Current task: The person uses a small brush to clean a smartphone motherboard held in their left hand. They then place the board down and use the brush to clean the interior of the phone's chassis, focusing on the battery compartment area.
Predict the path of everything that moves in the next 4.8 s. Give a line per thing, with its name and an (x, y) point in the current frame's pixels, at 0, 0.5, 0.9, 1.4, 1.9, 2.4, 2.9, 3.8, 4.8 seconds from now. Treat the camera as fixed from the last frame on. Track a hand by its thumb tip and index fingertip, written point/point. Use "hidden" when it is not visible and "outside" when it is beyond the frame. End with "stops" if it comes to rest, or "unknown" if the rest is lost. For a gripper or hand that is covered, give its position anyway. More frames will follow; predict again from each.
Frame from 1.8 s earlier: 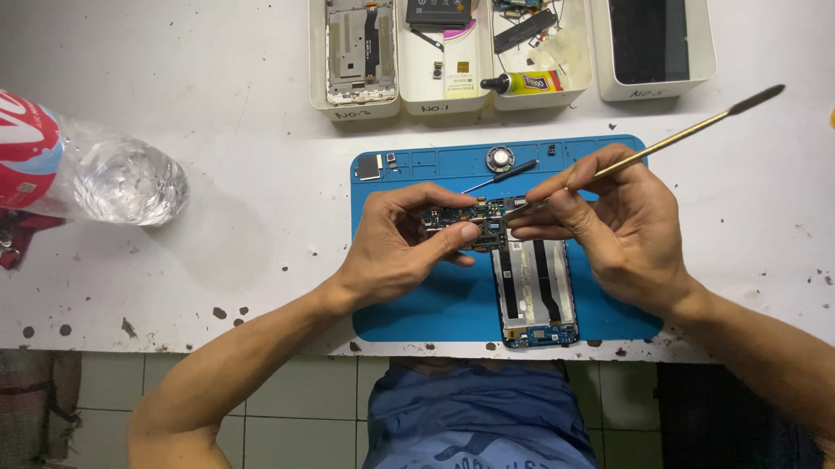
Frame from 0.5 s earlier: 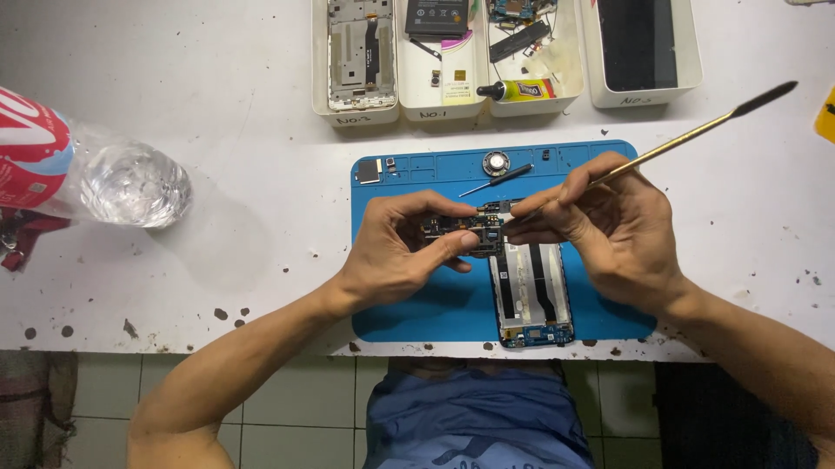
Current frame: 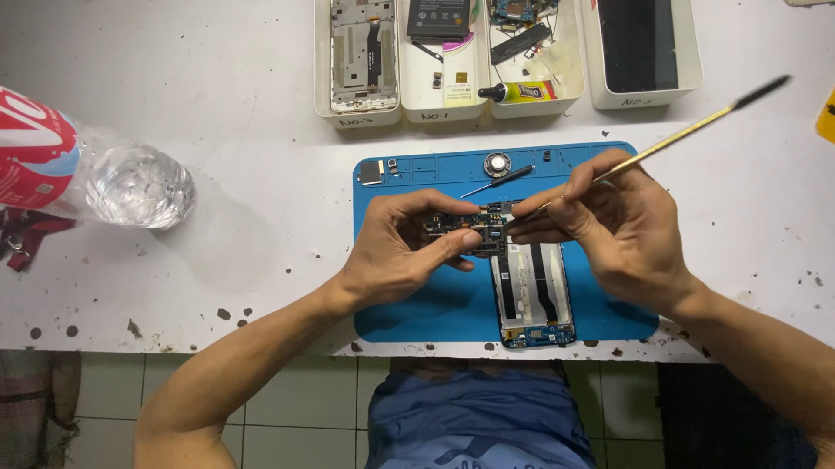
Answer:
long gold metal spudger: (648, 152) (640, 151) (640, 144) (670, 157) (658, 161) (658, 166) (631, 163) (674, 181) (573, 183)
left hand: (477, 238)/(479, 216) (478, 244)/(480, 223) (478, 241)/(483, 210) (484, 248)/(485, 197) (482, 246)/(482, 191) (480, 246)/(485, 210) stops
right hand: (556, 205)/(567, 192) (548, 213)/(560, 197) (569, 191)/(575, 178) (561, 206)/(576, 185) (547, 220)/(562, 201) (542, 226)/(559, 205) (543, 217)/(557, 200) (546, 223)/(573, 214) (515, 226)/(522, 220)

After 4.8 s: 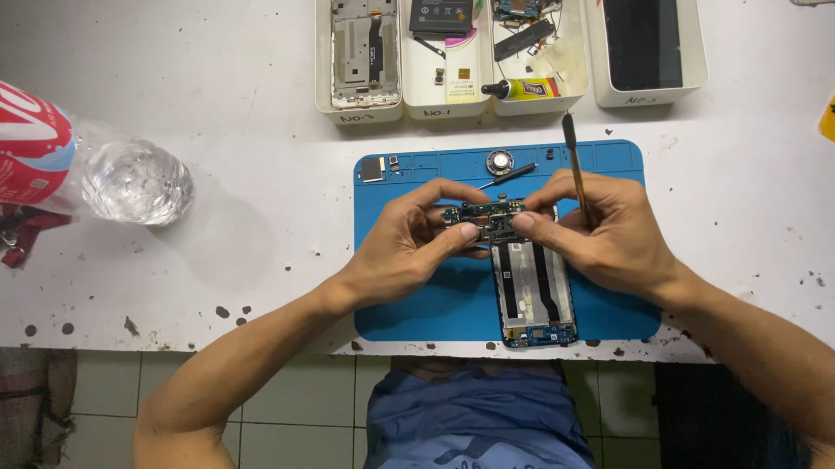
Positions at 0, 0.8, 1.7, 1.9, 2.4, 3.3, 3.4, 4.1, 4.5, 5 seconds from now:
smartphone motherboard: (485, 220) (487, 228) (498, 212) (497, 213) (508, 199) (493, 225) (492, 229) (496, 217) (495, 214) (491, 211)
long gold metal spudger: (578, 182) (564, 199) (587, 172) (583, 175) (600, 155) (579, 199) (573, 213) (582, 169) (582, 172) (581, 161)
left hand: (476, 231)/(488, 204) (474, 224)/(491, 210) (471, 222)/(491, 221) (465, 225)/(485, 213) (405, 148)/(414, 208) (453, 196)/(471, 189) (466, 213)/(478, 204) (463, 229)/(470, 207) (462, 219)/(471, 203) (451, 217)/(463, 199)
right hand: (519, 225)/(525, 219) (517, 224)/(505, 217) (527, 211)/(521, 208) (526, 212)/(518, 209) (539, 199)/(533, 197) (520, 226)/(512, 222) (515, 228)/(508, 225) (529, 212)/(523, 211) stops

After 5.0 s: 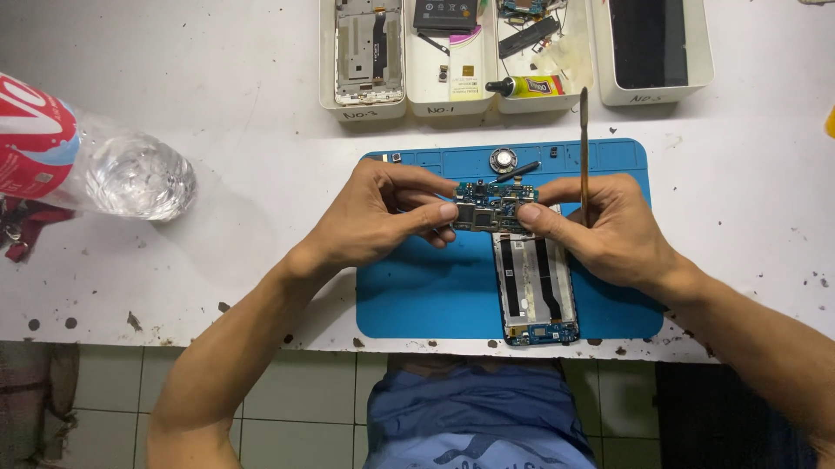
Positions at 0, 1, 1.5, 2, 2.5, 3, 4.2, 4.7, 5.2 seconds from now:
smartphone motherboard: (494, 208) (509, 193) (501, 215) (506, 232) (509, 242) (499, 233) (386, 215) (389, 211) (393, 209)
long gold metal spudger: (584, 159) (607, 154) (582, 164) (592, 312) (622, 340) (668, 289) (647, 195) (628, 180) (610, 166)
left hand: (454, 214)/(466, 196) (439, 192)/(440, 164) (479, 225)/(491, 233) (484, 248)/(489, 244) (489, 248)/(489, 246) (471, 233)/(478, 223) (374, 231)/(379, 221) (376, 228)/(378, 217) (379, 228)/(386, 216)
right hand: (529, 213)/(522, 211) (544, 197)/(537, 196) (530, 217)/(522, 217) (514, 261)/(511, 239) (546, 267)/(533, 249) (545, 243)/(554, 229) (563, 185)/(569, 179) (573, 168)/(578, 161) (564, 175)/(569, 168)

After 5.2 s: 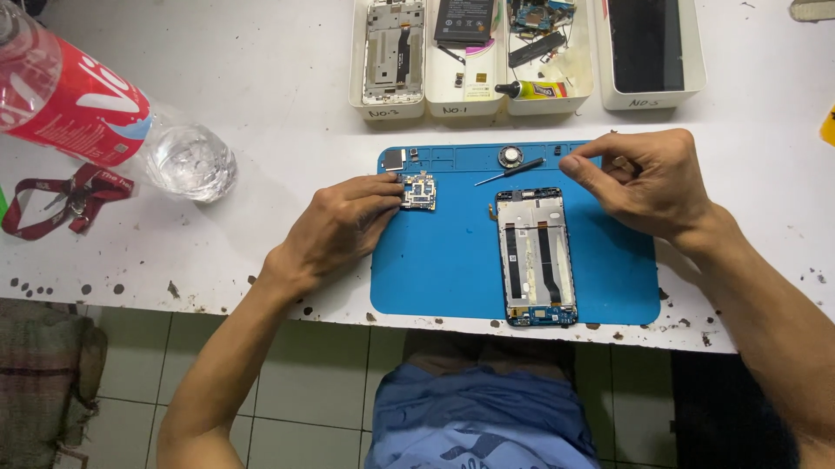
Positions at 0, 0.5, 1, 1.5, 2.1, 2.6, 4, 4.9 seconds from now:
long gold metal spudger: (607, 159) (593, 148) (566, 162) (551, 165) (543, 188) (538, 177) (562, 158) (566, 150)
open black-edged phone chassis: (536, 255) (536, 255) (536, 255) (536, 255) (536, 255) (536, 255) (504, 221) (502, 219)
left hand: (396, 214)/(403, 202) (437, 207)/(429, 207) (487, 221)/(489, 199) (502, 248)/(516, 232) (490, 245)/(495, 228) (488, 243)/(492, 230) (474, 206)/(483, 153) (487, 213)/(493, 194)
right hand: (565, 167)/(571, 162) (558, 187)/(547, 169) (551, 209)/(548, 188) (546, 194)/(551, 183) (533, 195)/(535, 178) (533, 192)/(533, 175) (538, 194)/(530, 165) (543, 191)/(538, 170)

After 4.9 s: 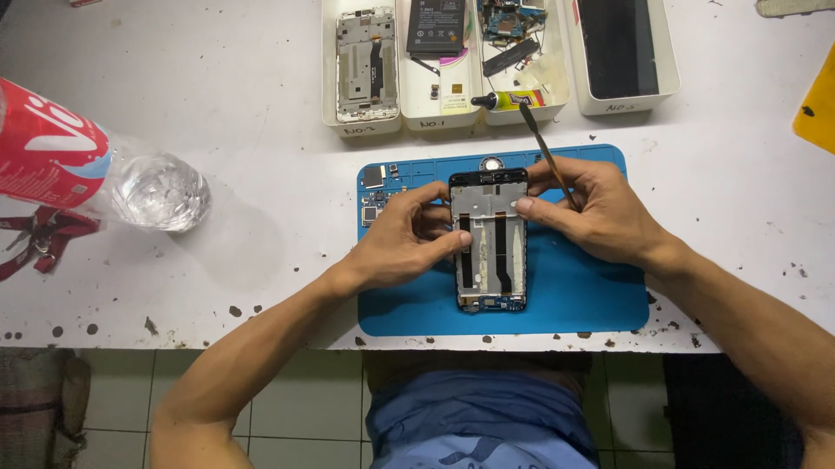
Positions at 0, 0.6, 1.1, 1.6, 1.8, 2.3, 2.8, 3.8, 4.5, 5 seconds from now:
long gold metal spudger: (549, 159) (539, 146) (530, 160) (548, 151) (556, 158) (569, 115) (584, 190) (531, 222) stops
open black-edged phone chassis: (489, 240) (501, 239) (503, 244) (502, 249) (500, 248) (496, 246) (493, 251) (490, 217) (488, 170) (484, 163)
left hand: (474, 232)/(478, 211) (484, 236)/(492, 211) (476, 237)/(491, 213) (479, 243)/(488, 220) (479, 241)/(488, 218) (473, 243)/(471, 223) (461, 240)/(460, 229) (457, 198)/(466, 181) (465, 167)/(489, 142) (482, 189)/(496, 170)
right hand: (529, 202)/(522, 180) (502, 187)/(509, 180) (512, 184)/(500, 187) (500, 192)/(507, 197) (529, 181)/(523, 181) (579, 151)/(547, 132) (557, 194)/(541, 189) (565, 194)/(556, 186) (505, 153)/(499, 147) (504, 167)/(506, 163)

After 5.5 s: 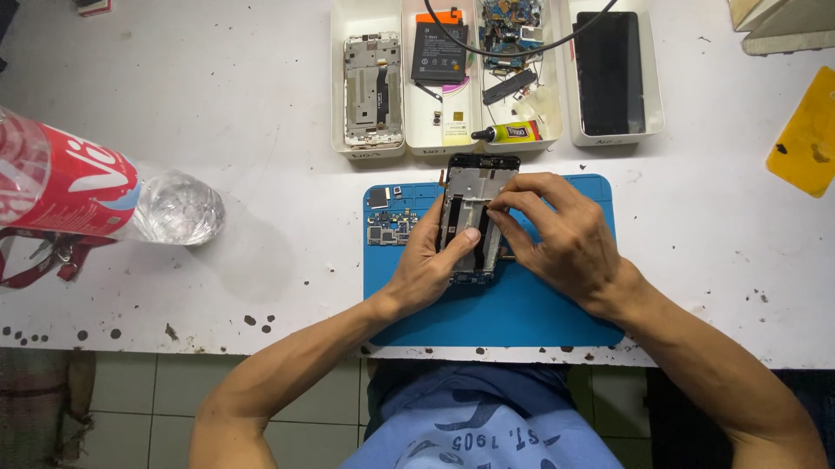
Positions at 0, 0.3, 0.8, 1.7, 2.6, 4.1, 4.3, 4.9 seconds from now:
long gold metal spudger: (509, 257) (509, 257) (509, 257) (509, 257) (602, 220) (609, 181) (616, 214) (625, 260)
open black-edged phone chassis: (475, 220) (474, 220) (474, 217) (474, 217) (471, 218) (499, 246) (503, 257) (504, 266)
left hand: (474, 227)/(486, 207) (477, 229)/(487, 205) (471, 233)/(440, 174) (466, 231)/(479, 225) (462, 229)/(473, 223) (488, 257)/(499, 251) (499, 268)/(506, 257) (501, 282)/(497, 277)
right hand: (496, 206)/(496, 203) (496, 208)/(496, 206) (495, 213)/(496, 210) (498, 234)/(501, 232) (614, 236)/(615, 250) (560, 219)/(566, 204) (564, 246)/(572, 232) (566, 274)/(579, 265)

